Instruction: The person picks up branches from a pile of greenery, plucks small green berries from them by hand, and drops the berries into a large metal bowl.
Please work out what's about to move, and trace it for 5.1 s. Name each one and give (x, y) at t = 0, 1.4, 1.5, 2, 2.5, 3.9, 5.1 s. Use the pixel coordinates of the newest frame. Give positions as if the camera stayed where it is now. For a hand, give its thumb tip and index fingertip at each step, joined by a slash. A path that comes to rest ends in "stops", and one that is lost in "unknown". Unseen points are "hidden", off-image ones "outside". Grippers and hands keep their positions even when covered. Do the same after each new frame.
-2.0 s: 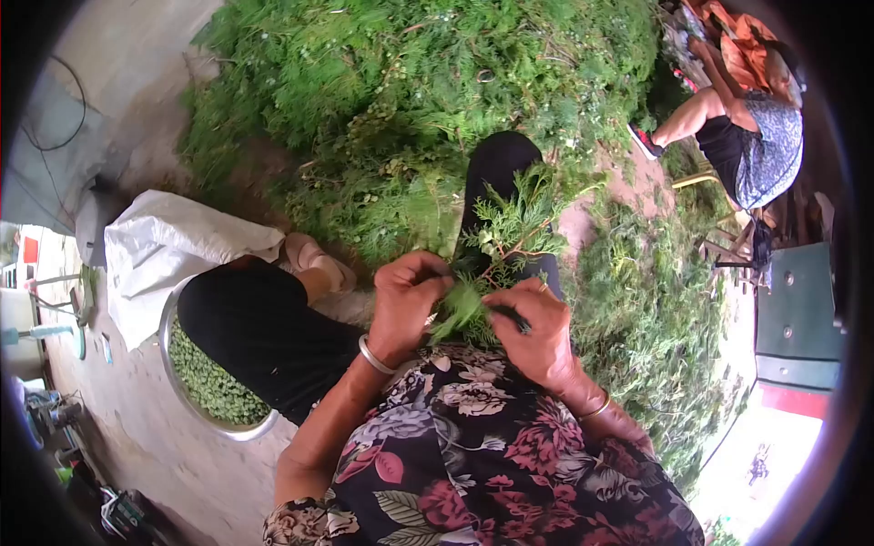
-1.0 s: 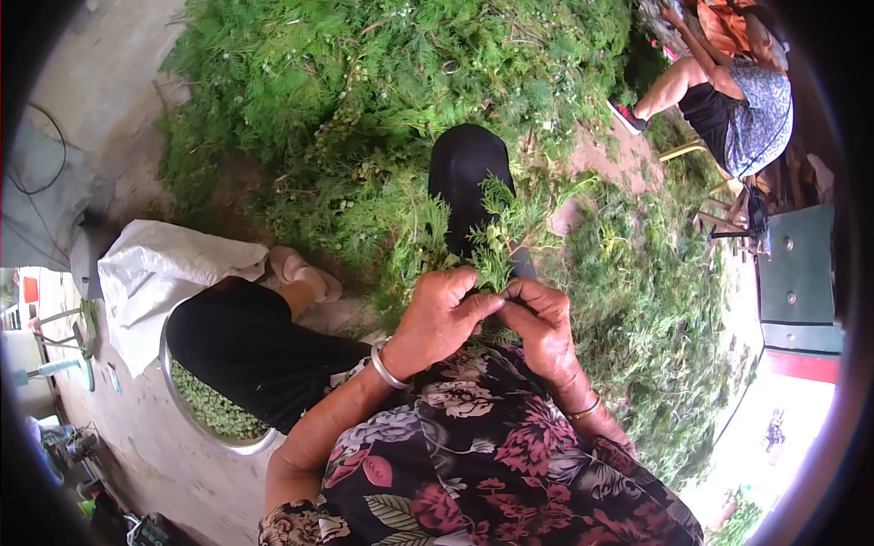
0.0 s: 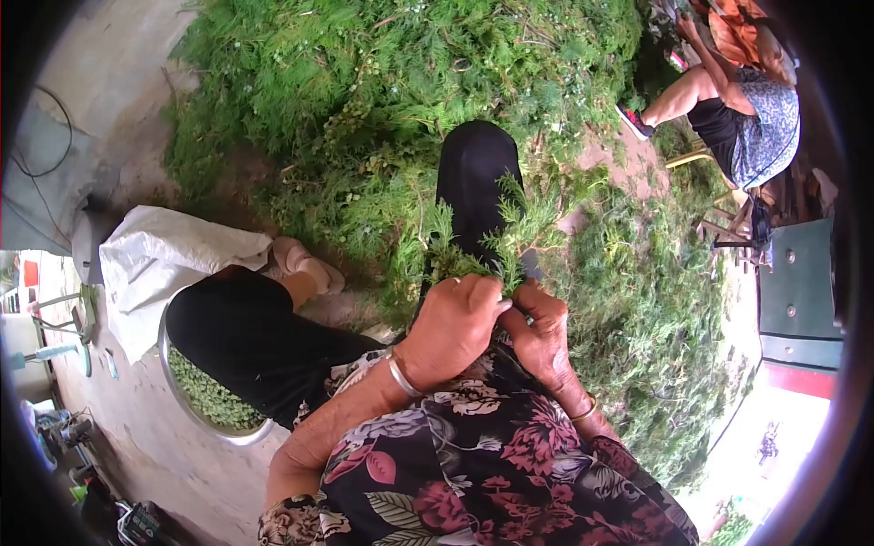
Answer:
small cypress sprig: (508, 248) (490, 251) (488, 249) (500, 258) (501, 262) (508, 259) (509, 260)
left hand: (499, 307)/(499, 290) (453, 266)/(454, 268) (457, 275)/(456, 272) (465, 282)/(464, 256) (449, 273)/(453, 254) (347, 242)/(357, 242) (414, 237)/(420, 233)
right hand: (505, 312)/(515, 317) (483, 303)/(479, 280) (487, 302)/(486, 287) (493, 307)/(494, 299) (490, 307)/(496, 301) (500, 311)/(498, 292) (500, 309)/(502, 298)

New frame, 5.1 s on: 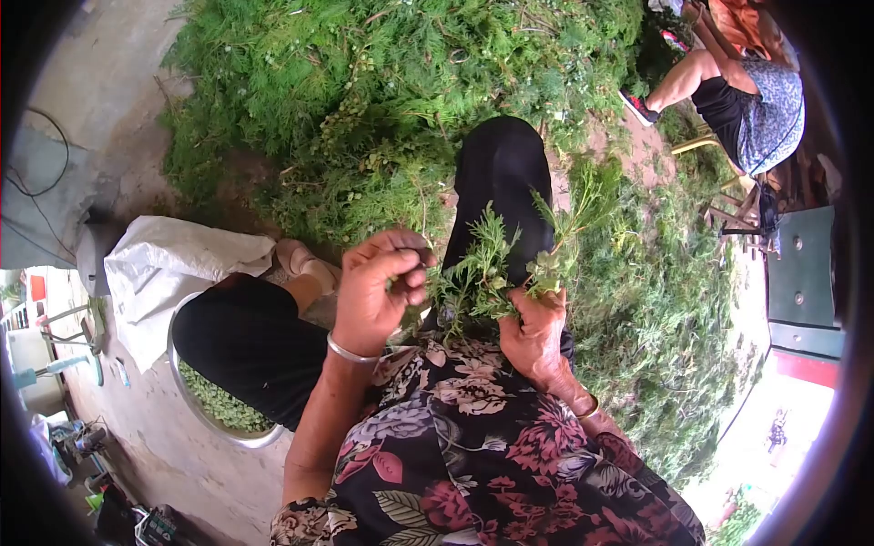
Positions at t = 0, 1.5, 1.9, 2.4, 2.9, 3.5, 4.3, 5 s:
small cypress sprig: (513, 262) (540, 258) (537, 259) (541, 261) (528, 267) (539, 266) (531, 282) (529, 278)
left hand: (412, 245)/(418, 240) (497, 283)/(494, 272) (482, 289)/(470, 268) (455, 267)/(460, 267) (443, 247)/(448, 248) (481, 263)/(492, 256) (508, 354)/(506, 303) (492, 330)/(490, 297)
right hand: (505, 312)/(507, 301) (508, 322)/(503, 299) (508, 320)/(497, 296) (509, 322)/(498, 298) (510, 327)/(497, 299) (494, 306)/(504, 302) (490, 331)/(492, 313) (481, 341)/(481, 304)

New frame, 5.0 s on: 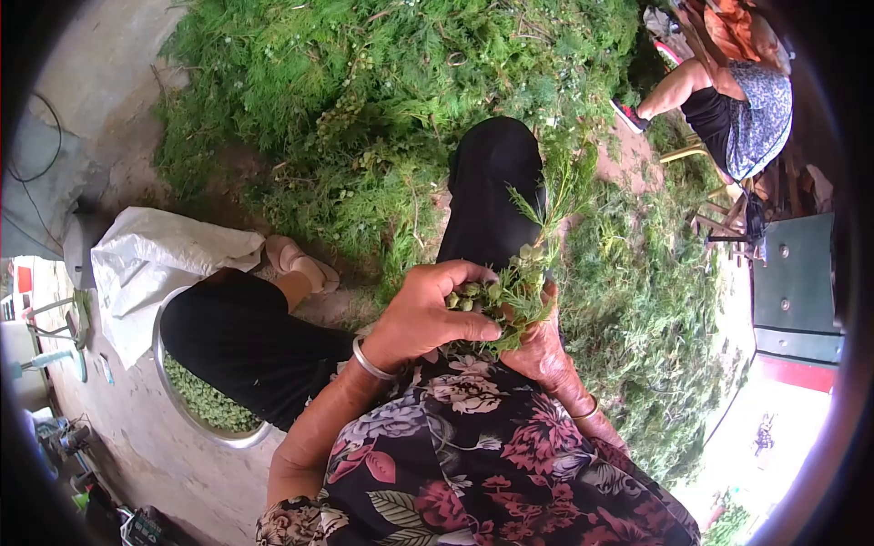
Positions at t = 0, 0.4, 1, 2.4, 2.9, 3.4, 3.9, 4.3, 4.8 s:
small cypress sprig: (527, 273) (527, 272) (537, 280) (539, 261) (537, 241) (541, 236) (537, 228) (520, 219) (530, 226)
left hand: (494, 322)/(491, 290) (480, 308)/(475, 299) (301, 233)/(315, 243) (514, 339)/(514, 323) (499, 317)/(496, 303) (508, 271)/(513, 254) (500, 277)/(501, 263) (507, 276)/(497, 265) (472, 291)/(478, 287)
right hand: (478, 336)/(478, 299) (484, 330)/(484, 304) (519, 317)/(522, 312) (552, 324)/(573, 299) (497, 318)/(516, 294) (498, 313)/(503, 298) (499, 313)/(504, 303) (517, 284)/(518, 259) (517, 277)/(519, 265)

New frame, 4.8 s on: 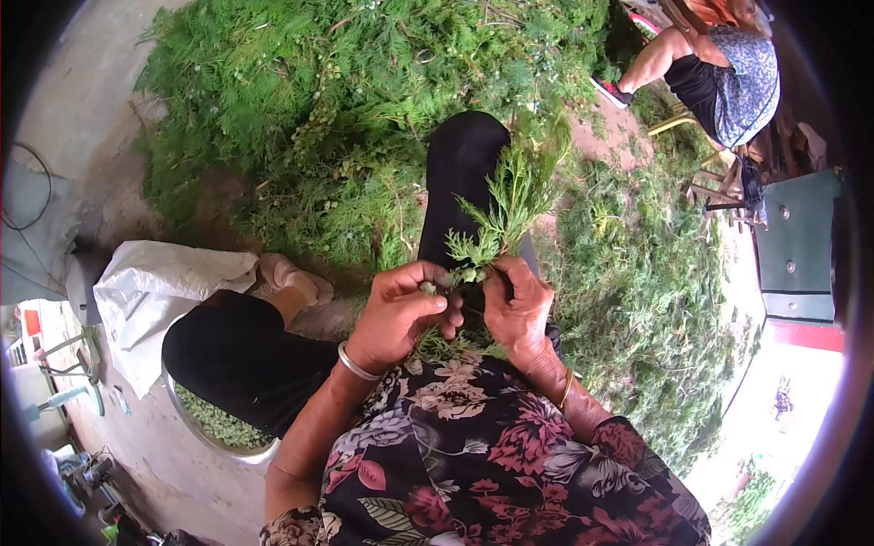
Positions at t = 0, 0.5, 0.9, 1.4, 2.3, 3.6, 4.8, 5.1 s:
small cypress sprig: (503, 221) (504, 219) (505, 220) (511, 217) (512, 229) (465, 168) hidden hidden
large cypress branch with berry cluster: hidden hidden hidden hidden hidden hidden (201, 224) (343, 162)
left hand: (446, 296)/(453, 291) (476, 286)/(472, 302) (455, 270)/(462, 269) (469, 306)/(469, 323) (386, 240)/(421, 236) (414, 292)/(401, 267) (197, 310)/(215, 311) (246, 300)/(265, 294)
right hand: (495, 275)/(495, 263) (494, 277)/(491, 263) (497, 274)/(496, 264) (500, 274)/(498, 265) (500, 271)/(503, 266) (454, 191)/(454, 204) (325, 242)/(313, 241) (370, 212)/(358, 203)

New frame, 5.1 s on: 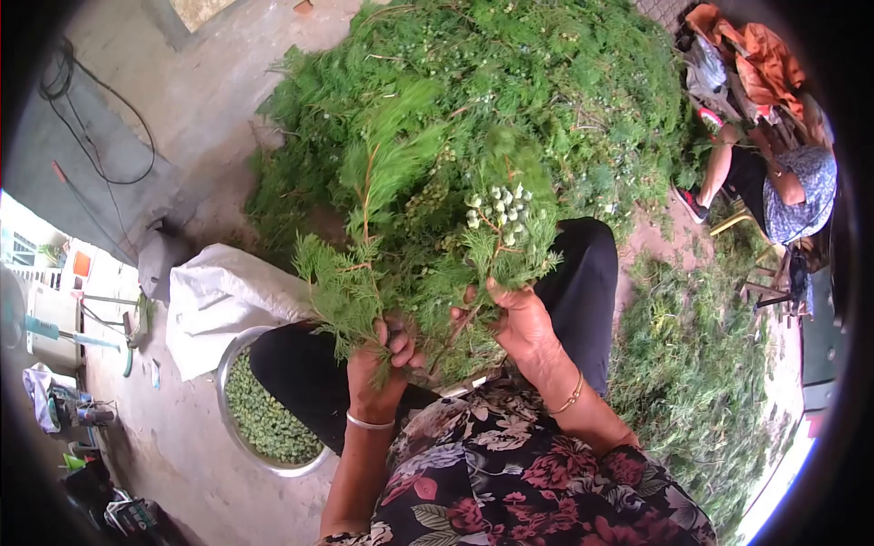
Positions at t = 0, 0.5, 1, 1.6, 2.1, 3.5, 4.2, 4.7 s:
large cypress branch with berry cluster: (478, 239) (512, 225) (459, 253) (423, 297) (502, 234) (453, 286) (414, 310) (423, 303)
left hand: (376, 322)/(393, 322) (409, 344)/(402, 338) (431, 289)/(438, 302) (433, 342)/(429, 337) (345, 327)/(352, 345) (313, 334)/(331, 327) (415, 333)/(385, 297) (428, 330)/(396, 295)
right hand: (491, 279)/(480, 271) (535, 286)/(555, 298) (506, 314)/(519, 319) (484, 343)/(496, 350) (529, 304)/(551, 311) (500, 340)/(528, 345) (464, 362)/(501, 371) (463, 368)/(491, 370)

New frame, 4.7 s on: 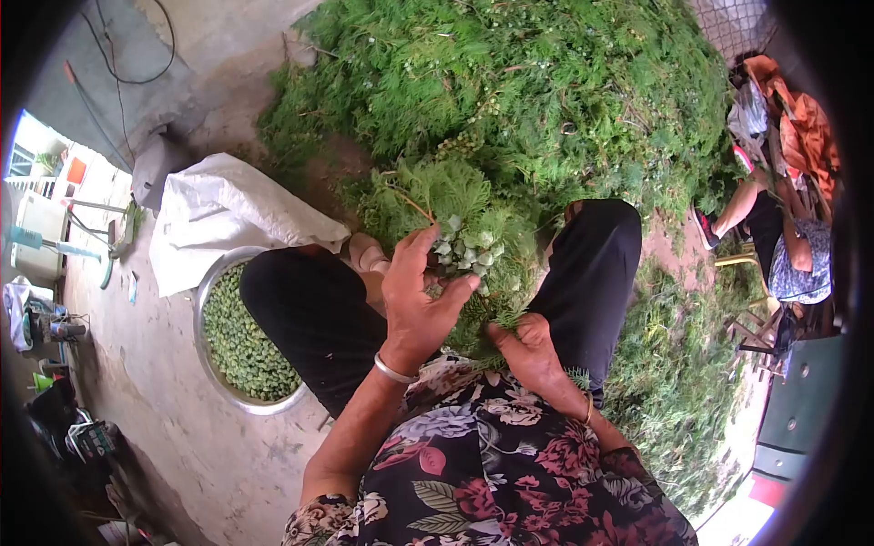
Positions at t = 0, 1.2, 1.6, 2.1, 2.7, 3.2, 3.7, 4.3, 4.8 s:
large cypress branch with berry cluster: (464, 248) (471, 270) (463, 277) (443, 275) (436, 283) (449, 272) (443, 271) (445, 276) (442, 279)
handful of green berries: hidden hidden (426, 269) (390, 264) (378, 279) (226, 295) hidden hidden hidden
left hand: (468, 279)/(443, 231) (469, 269)/(450, 258) (448, 285)/(439, 274) (407, 272)/(393, 279) (396, 285)/(394, 271) (196, 274)/(216, 280) (181, 294)/(181, 296) (406, 258)/(399, 257) (376, 260)/(379, 264)
right hand: (487, 329)/(516, 336) (484, 332)/(512, 344) (492, 333)/(526, 344) (470, 331)/(500, 342) (467, 349)/(492, 355) (486, 347)/(514, 351) (485, 349)/(517, 349) (476, 350)/(506, 355) (473, 352)/(498, 357)

